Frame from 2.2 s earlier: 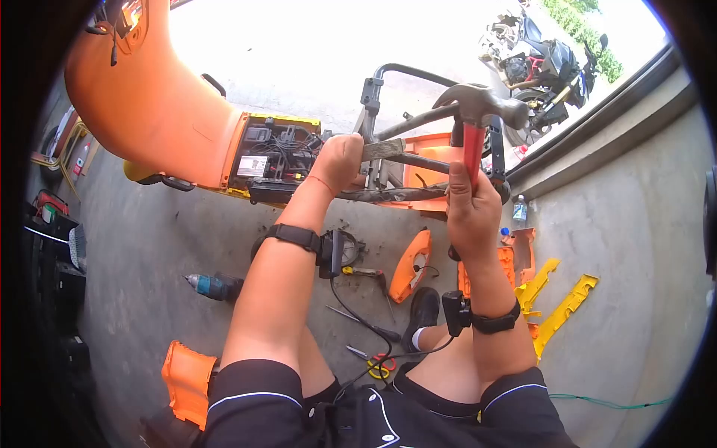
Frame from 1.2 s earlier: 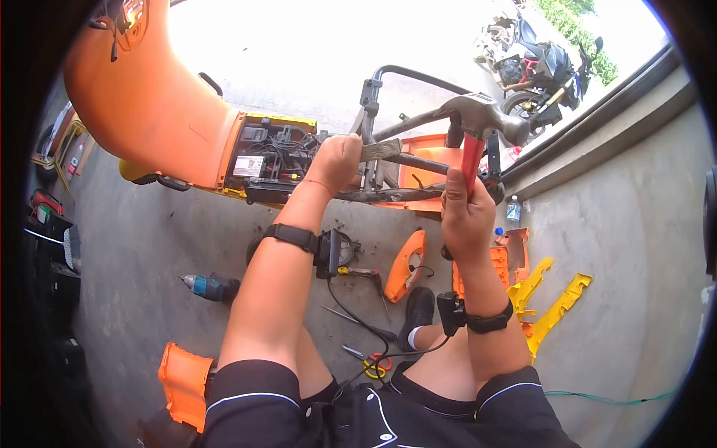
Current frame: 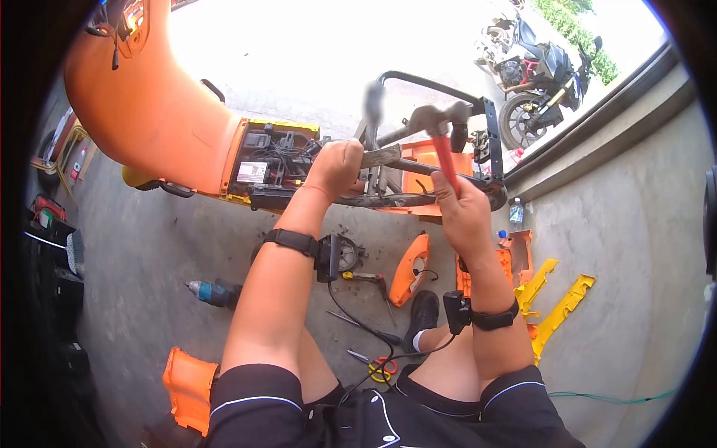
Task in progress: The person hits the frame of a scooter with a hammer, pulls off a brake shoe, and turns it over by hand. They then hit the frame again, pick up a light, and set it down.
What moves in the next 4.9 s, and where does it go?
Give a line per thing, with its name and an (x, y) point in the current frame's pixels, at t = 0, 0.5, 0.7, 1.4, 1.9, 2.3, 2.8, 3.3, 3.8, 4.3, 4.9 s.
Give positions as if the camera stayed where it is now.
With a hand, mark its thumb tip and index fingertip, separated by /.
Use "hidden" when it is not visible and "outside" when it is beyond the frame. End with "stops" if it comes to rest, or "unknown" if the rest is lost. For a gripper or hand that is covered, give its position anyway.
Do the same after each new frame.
red-handled claw hammer: (446, 159) (427, 168) (471, 152) (440, 163) (452, 164) (488, 149) (419, 178) (450, 176) (445, 176) (439, 173) (461, 165)
curved metal brake shoe: (379, 156) (381, 156) (380, 155) (377, 154) (374, 149) (371, 149) (368, 146) (395, 159) stops
left hand: (355, 154)/(355, 151) (359, 149)/(358, 150) (358, 150)/(356, 150) (357, 149)/(352, 151) (349, 138)/(347, 160) (349, 142)/(346, 155) (351, 139)/(346, 152) (393, 151)/(368, 181) (386, 147)/(378, 184) (388, 147)/(372, 186) (389, 153)/(373, 184)
right hand: (438, 172)/(440, 196) (419, 180)/(427, 196) (444, 173)/(438, 189) (426, 179)/(428, 195) (436, 182)/(436, 198) (463, 168)/(449, 188) (407, 193)/(412, 209) (439, 193)/(434, 207) (435, 194)/(432, 206) (439, 184)/(436, 208) (452, 182)/(441, 199)

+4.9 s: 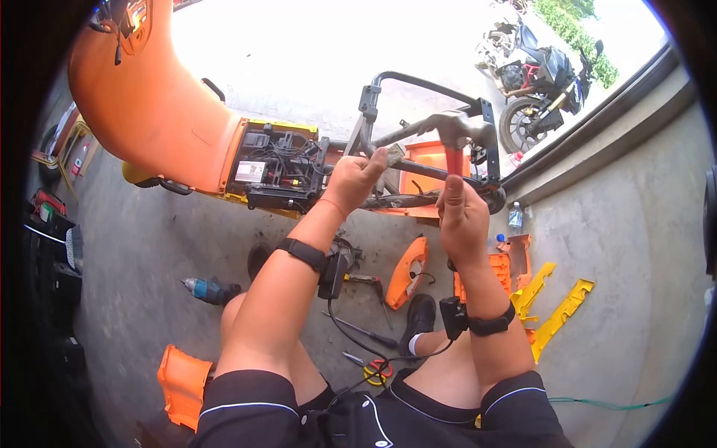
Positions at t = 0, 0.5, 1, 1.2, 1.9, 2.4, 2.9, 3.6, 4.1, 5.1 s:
red-handled claw hammer: (455, 164) (435, 176) (453, 168) (451, 163) (481, 160) (435, 172) (454, 172) (423, 174) (457, 160) (411, 175)
curved metal brake shoe: (390, 156) (390, 156) (390, 158) (386, 157) (382, 161) (380, 156) (378, 157) (373, 157) (372, 156) (368, 154)
left hand: (383, 152)/(368, 183) (388, 152)/(368, 180) (383, 150)/(369, 182) (374, 145)/(367, 180) (365, 147)/(358, 176) (358, 140)/(362, 173) (358, 142)/(361, 178) (364, 150)/(356, 170) (353, 143)/(352, 174) (350, 144)/(352, 169)
right hand: (445, 180)/(436, 199) (432, 187)/(436, 209) (445, 182)/(444, 203) (447, 180)/(445, 202) (464, 181)/(453, 203) (431, 183)/(437, 208) (435, 184)/(432, 204) (417, 184)/(425, 208) (444, 177)/(432, 194) (401, 182)/(407, 197)

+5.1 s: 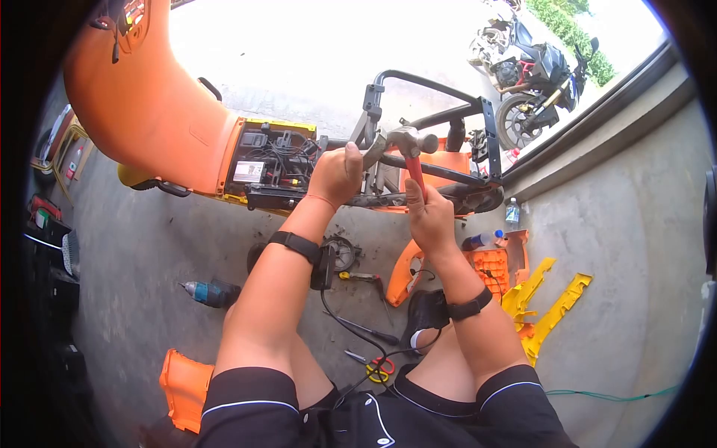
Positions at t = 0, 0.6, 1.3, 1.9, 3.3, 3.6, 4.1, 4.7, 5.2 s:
red-handled claw hammer: (416, 174) (434, 155) (414, 132) (416, 130) (445, 177) (470, 173) (466, 180) (442, 178) (428, 176)
curved metal brake shoe: (372, 153) (369, 140) (367, 121) (367, 117) (401, 159) (405, 158) (403, 159) stops
left hand: (355, 143)/(355, 168) (349, 128)/(349, 156) (349, 115)/(348, 129) (350, 112)/(350, 126) (398, 153)/(384, 188) (401, 152)/(388, 186) (396, 152)/(387, 186) (395, 148)/(392, 187) (391, 142)/(396, 185)
right hand: (407, 181)/(411, 195) (430, 166)/(419, 193) (409, 147)/(408, 170) (413, 144)/(417, 175) (446, 192)/(437, 209) (463, 190)/(449, 207) (471, 193)/(453, 205) (436, 192)/(434, 204) (423, 188)/(428, 200)

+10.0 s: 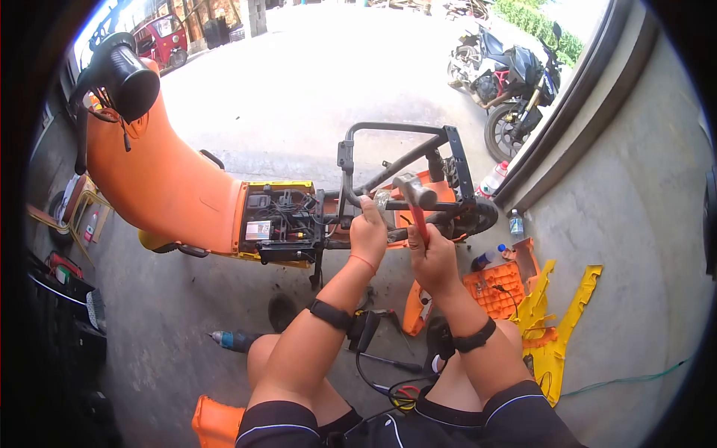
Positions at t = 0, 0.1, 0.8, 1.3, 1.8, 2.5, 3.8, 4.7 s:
red-handled claw hammer: (419, 217) (413, 207) (438, 210) (434, 212) (434, 211) (438, 207) (423, 211) (498, 212)
curved metal brake shoe: (380, 202) (377, 202) (381, 201) (382, 201) (381, 201) (384, 206) (383, 208) (462, 208)
left hand: (365, 195)/(384, 227) (362, 194)/(383, 226) (379, 198)/(372, 226) (382, 203)/(376, 230) (379, 202)/(377, 228) (382, 213)/(373, 229) (385, 219)/(375, 230) (463, 218)/(457, 228)
right hand: (410, 228)/(416, 242) (409, 219)/(420, 236) (436, 230)/(442, 221) (444, 233)/(450, 208) (439, 233)/(442, 209) (443, 226)/(450, 203) (428, 232)/(435, 209) (500, 230)/(507, 213)

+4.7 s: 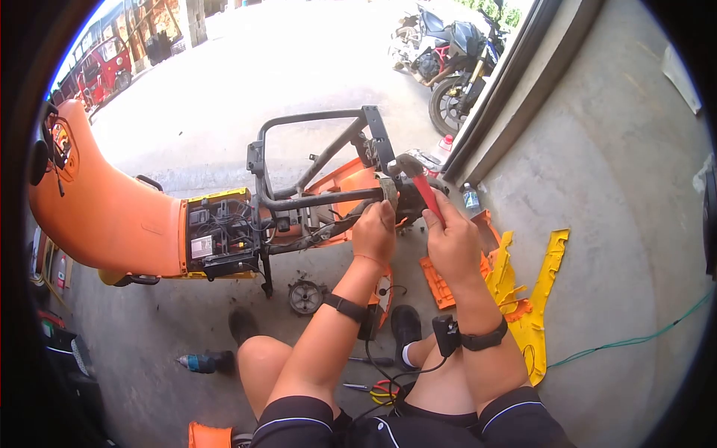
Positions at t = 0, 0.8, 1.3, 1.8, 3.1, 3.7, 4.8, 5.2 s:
red-handled claw hammer: (425, 192) (444, 192) (430, 197) (422, 204) (415, 207) (442, 197) (429, 195) (438, 202)
right hand: (429, 212)/(436, 191) (440, 215)/(453, 185) (434, 219)/(444, 190) (423, 222)/(429, 196) (423, 225)/(430, 199) (435, 220)/(448, 197) (426, 217)/(433, 192) (428, 221)/(441, 194)

